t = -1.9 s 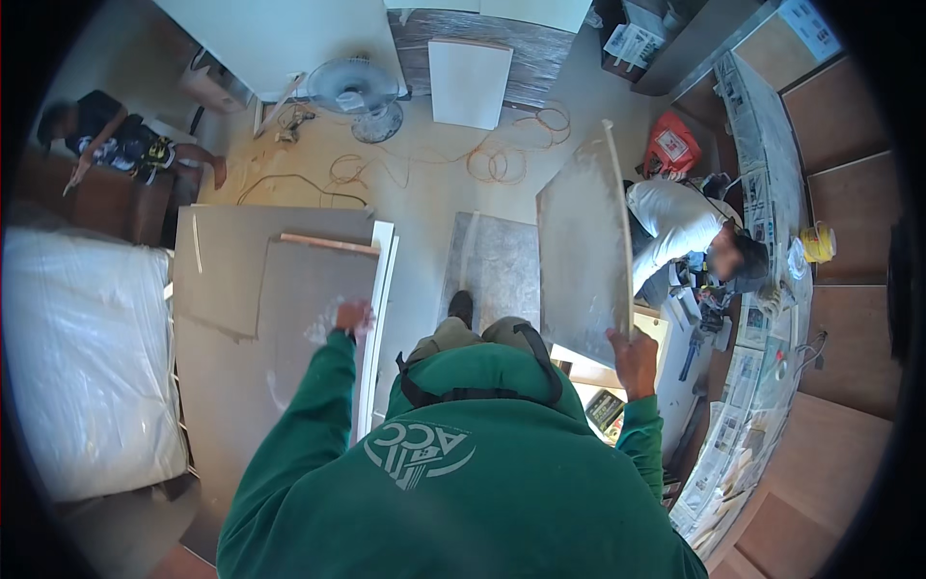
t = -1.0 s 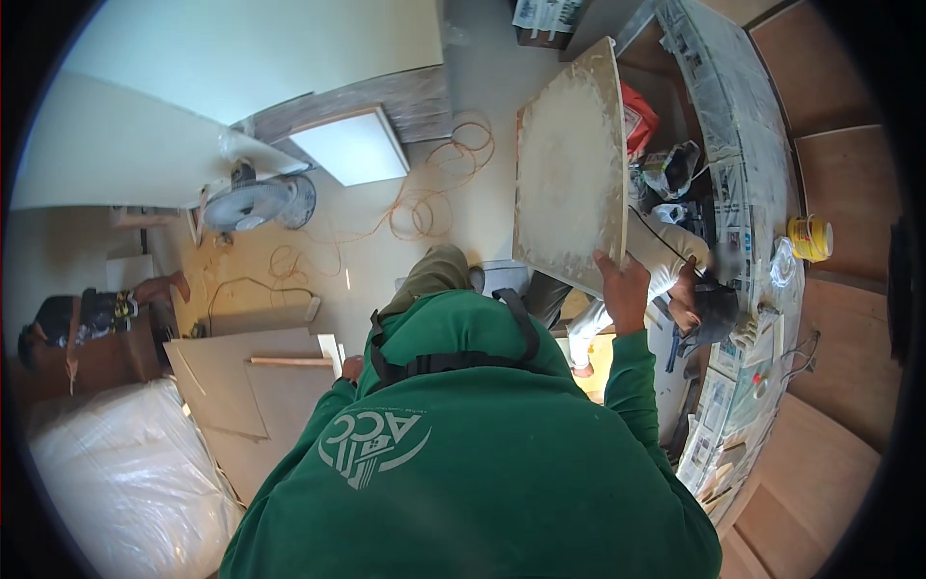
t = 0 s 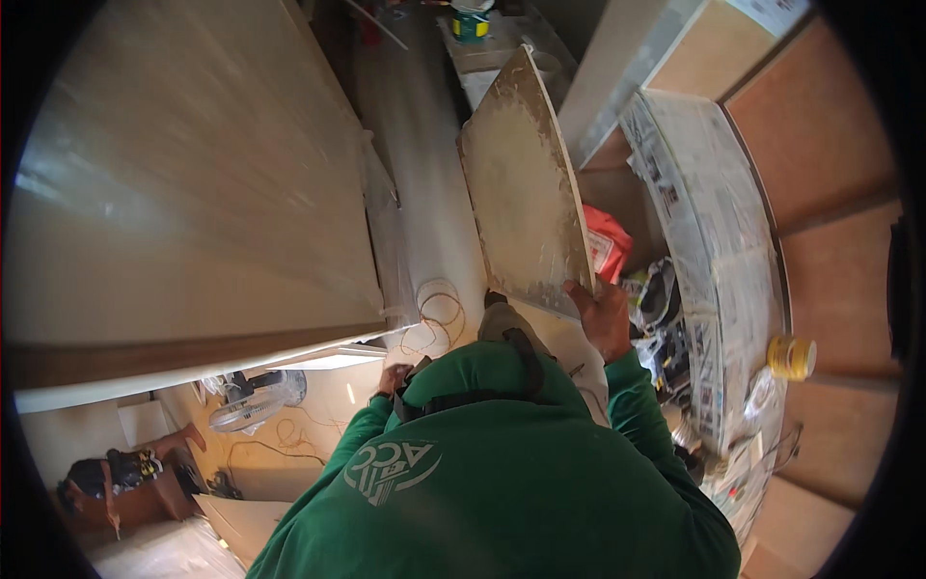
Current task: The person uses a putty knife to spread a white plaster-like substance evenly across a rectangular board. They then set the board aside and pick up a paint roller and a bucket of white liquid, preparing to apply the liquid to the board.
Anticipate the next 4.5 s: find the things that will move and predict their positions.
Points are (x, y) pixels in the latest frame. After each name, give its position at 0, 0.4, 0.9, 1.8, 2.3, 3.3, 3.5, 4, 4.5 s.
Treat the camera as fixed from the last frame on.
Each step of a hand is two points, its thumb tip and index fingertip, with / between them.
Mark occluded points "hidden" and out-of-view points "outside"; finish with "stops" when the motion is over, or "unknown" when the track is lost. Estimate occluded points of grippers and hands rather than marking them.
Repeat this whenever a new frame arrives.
rectangular plaster-coated board: (521, 188) (470, 81) outside outside (299, 0) (290, 61) (291, 47) (289, 29) (293, 19)
left hand: (409, 373)/(406, 367) (421, 359)/(417, 364) (384, 122)/(390, 137) (328, 3)/(333, 11) (235, 41)/(231, 51) (255, 51)/(256, 69) (261, 26)/(265, 44) outside/(268, 15) outside/(268, 6)
right hand: (573, 286)/(578, 275) (532, 127)/(534, 126) (508, 20)/(511, 26) outside outside/(389, 5) outside outside outside outside

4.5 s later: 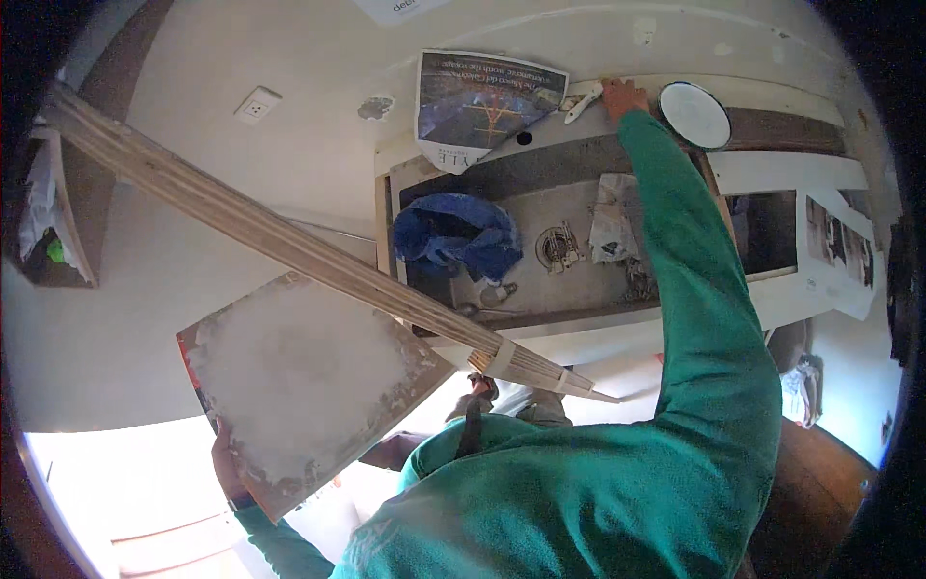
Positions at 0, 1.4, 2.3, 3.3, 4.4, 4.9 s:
rectangular plaster-coated board: (307, 384) (298, 377) (312, 438) (320, 461) (312, 459) (319, 460)
putty knife with dark handle: (595, 93) (370, 458) (320, 422) (325, 412) (323, 400) (336, 391)
left hand: (218, 421)/(236, 411) (247, 410)/(258, 405) (287, 479)/(292, 480) (290, 501)/(314, 495) (293, 505)/(309, 497) (296, 506)/(313, 500)
right hand: (609, 95)/(610, 85) (411, 457)/(391, 418) (349, 424)/(342, 413) (339, 406)/(340, 403) (346, 402)/(343, 399) (352, 389)/(352, 384)

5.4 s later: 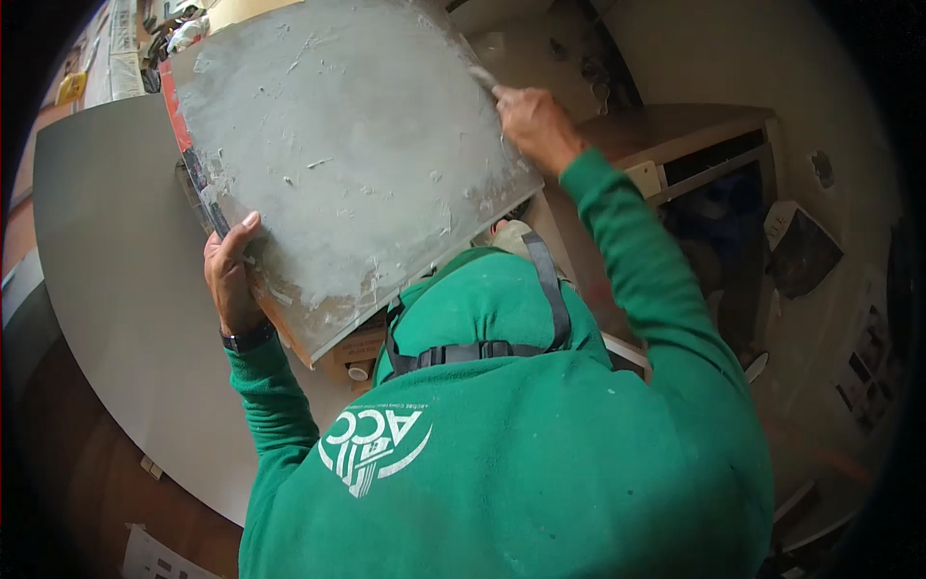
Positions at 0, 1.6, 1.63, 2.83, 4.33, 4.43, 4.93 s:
rectangular plaster-coated board: (347, 156) (343, 140) (342, 140) (346, 142) (372, 132) stops
putty knife with dark handle: (492, 87) (450, 25) (460, 16) (476, 19) (385, 95) (412, 49) (393, 83)
left hand: (250, 218)/(249, 217) (264, 233)/(261, 238) (265, 233)/(262, 239) (267, 232)/(266, 234) (326, 188)/(326, 187) stops
right hand: (501, 112)/(496, 97) (470, 46)/(468, 41) (473, 41)/(471, 35) (476, 49)/(478, 42) (413, 98)/(416, 90) (416, 75)/(417, 64) (409, 96)/(413, 87)

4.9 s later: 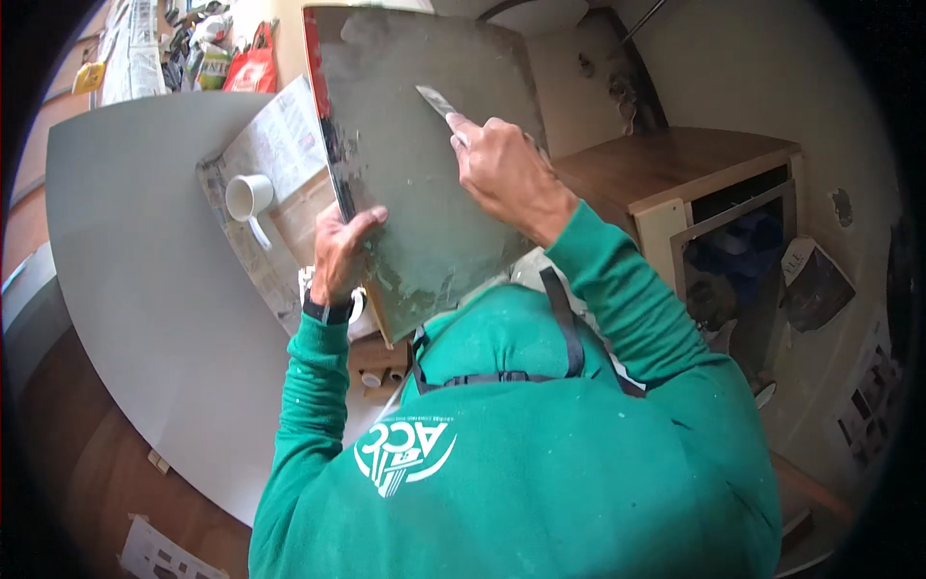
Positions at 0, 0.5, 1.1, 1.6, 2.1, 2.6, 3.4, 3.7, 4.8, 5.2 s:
rectangular plaster-coated board: (427, 156) (416, 159) (439, 169) (448, 171) (441, 170) (441, 162) (437, 162) (448, 166) (456, 166) (434, 175)
putty knife with dark handle: (446, 111) (458, 84) (428, 87) (508, 54) (445, 104) (400, 196) (398, 128) (399, 108) (411, 68) (536, 65)
left hand: (380, 208)/(380, 210) (373, 211)/(375, 208) (387, 217)/(384, 220) (391, 222)/(395, 217) (392, 199)/(396, 195) (395, 192)/(401, 191) (386, 184)/(393, 185) (402, 193)/(407, 194) (411, 214)/(415, 208) (379, 203)/(383, 204)
right hand: (462, 127)/(464, 117) (470, 109)/(471, 102) (455, 100)/(462, 91) (495, 84)/(500, 89) (446, 163)/(437, 134) (425, 213)/(414, 178) (425, 188)/(418, 153) (420, 161)/(417, 130) (422, 108)/(432, 104) (536, 83)/(543, 68)

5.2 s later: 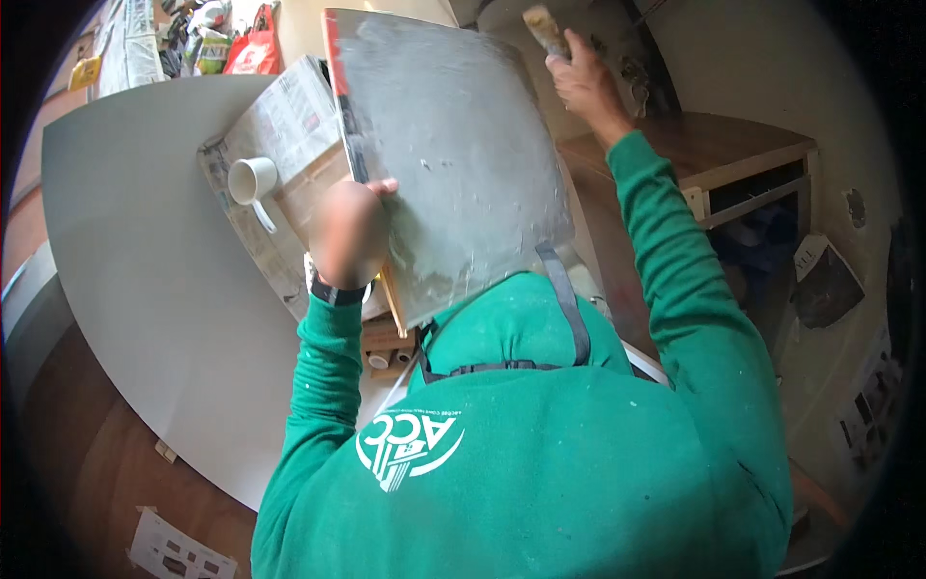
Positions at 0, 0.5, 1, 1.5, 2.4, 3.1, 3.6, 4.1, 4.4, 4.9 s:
rectangular plaster-coated board: (446, 156) (418, 146) (426, 154) (434, 149) (434, 146) (426, 158) stops
putty knife with dark handle: (553, 43) (528, 133) (504, 180) (461, 213) (436, 197) (469, 182) (492, 173) (510, 217) (523, 191) (547, 172)
left hand: (387, 186)/(392, 187) (370, 164)/(377, 166) (382, 160)/(384, 169) (379, 151)/(395, 159) (372, 146)/(398, 162) (393, 183)/(392, 184) (387, 180)/(388, 181) (391, 187)/(389, 189) (379, 187)/(379, 187) (373, 187)/(375, 186)
right hand: (552, 62)/(559, 47) (532, 175)/(536, 148) (531, 208)/(519, 191) (492, 230)/(468, 198) (469, 224)/(457, 199) (490, 209)/(486, 192) (514, 212)/(509, 193) (529, 230)/(525, 212) (540, 203)/(534, 189) (555, 195)/(552, 179)

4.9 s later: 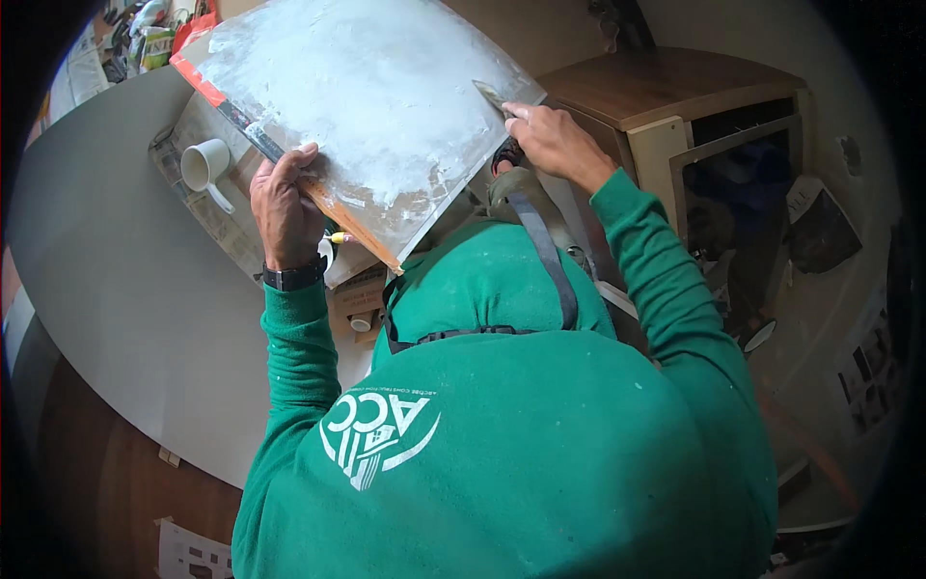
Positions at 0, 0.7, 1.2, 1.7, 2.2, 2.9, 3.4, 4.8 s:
rectangular plaster-coated board: (362, 104) (378, 108) (388, 113) (391, 113) (381, 115) (378, 113) (382, 91) (380, 78)
putty knife with dark handle: (501, 106) (515, 138) (541, 111) (534, 81) (494, 96) (475, 88) (431, 12) (545, 4)
left hand: (302, 149)/(305, 147) (298, 156)/(300, 156) (289, 167)/(291, 171) (287, 168)/(293, 172) (292, 169)/(297, 164) (287, 176)/(295, 163) (288, 178)/(297, 161) (349, 98)/(358, 106)
right hand: (511, 129)/(508, 113) (546, 163)/(539, 150) (554, 128)/(549, 117) (542, 101)/(537, 86) (513, 103)/(509, 90) (500, 103)/(490, 89) (458, 28)/(451, 20) (501, 22)/outside

